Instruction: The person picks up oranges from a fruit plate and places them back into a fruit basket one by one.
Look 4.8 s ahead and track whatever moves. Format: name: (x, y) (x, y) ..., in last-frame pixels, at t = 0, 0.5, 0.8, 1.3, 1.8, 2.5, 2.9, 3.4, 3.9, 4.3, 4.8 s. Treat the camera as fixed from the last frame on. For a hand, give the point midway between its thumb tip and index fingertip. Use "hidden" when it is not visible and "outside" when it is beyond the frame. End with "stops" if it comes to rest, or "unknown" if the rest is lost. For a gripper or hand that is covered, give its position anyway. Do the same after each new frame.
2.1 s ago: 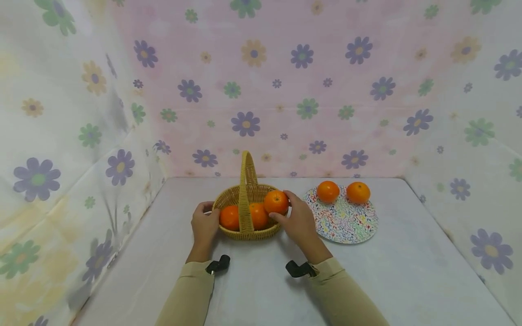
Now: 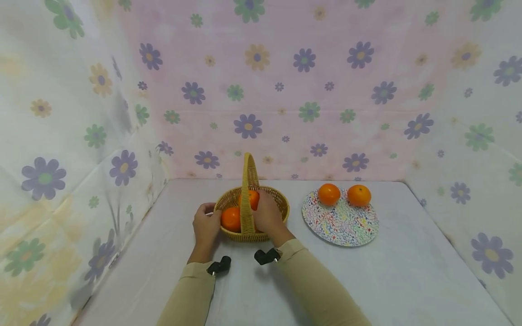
orange: (329, 195) (329, 195) (329, 195) (329, 195) (329, 195) (328, 194) (328, 197) (330, 203) (330, 204) (331, 207) (330, 201)
right hand: (246, 198) (247, 206) (246, 200) (266, 192) (305, 187) (323, 192) (321, 193) (324, 197) (323, 196) (325, 198) (324, 191)

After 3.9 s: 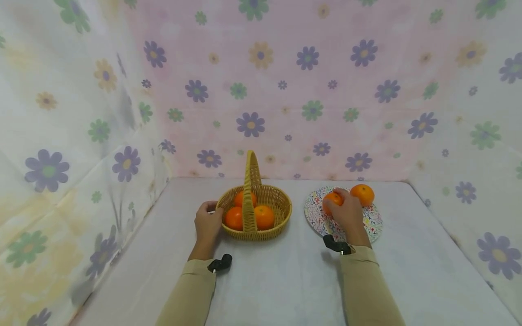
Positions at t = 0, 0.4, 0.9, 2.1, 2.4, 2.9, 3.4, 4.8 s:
orange: (333, 203) (334, 206) (333, 200) (320, 193) (317, 192) (308, 193) (302, 195) (287, 197)
right hand: (325, 195) (328, 198) (327, 190) (316, 186) (310, 185) (304, 189) (292, 190) (282, 195)

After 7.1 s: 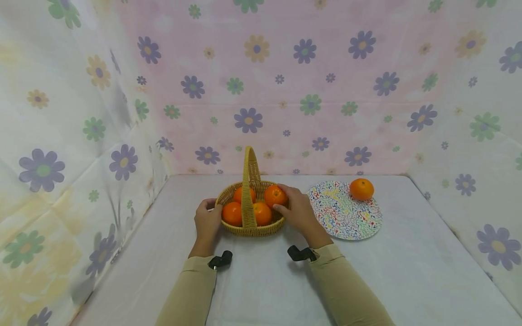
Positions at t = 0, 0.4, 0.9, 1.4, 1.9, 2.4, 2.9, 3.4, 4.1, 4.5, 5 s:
right hand: (271, 195) (274, 199) (274, 200) (288, 192) (325, 183) (352, 185) (357, 191) stops

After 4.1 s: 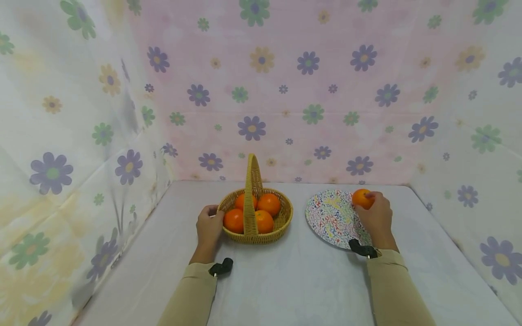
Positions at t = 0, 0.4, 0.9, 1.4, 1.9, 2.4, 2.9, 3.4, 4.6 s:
orange: (364, 200) (365, 201) (366, 202) (365, 200) (359, 193) (352, 187) (344, 186) (330, 188) (308, 194)
right hand: (358, 201) (358, 201) (358, 202) (359, 200) (356, 190) (348, 184) (340, 182) (325, 185) (303, 192)

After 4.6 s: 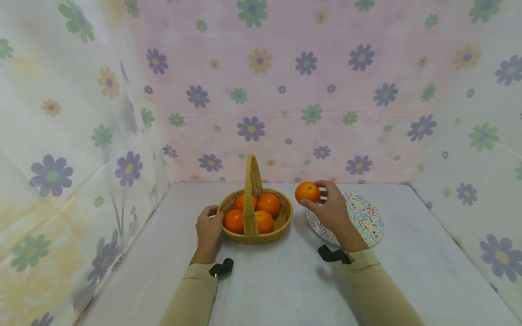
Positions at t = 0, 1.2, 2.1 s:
orange: (308, 194) (287, 203) (280, 208)
right hand: (303, 192) (283, 201) (277, 207)

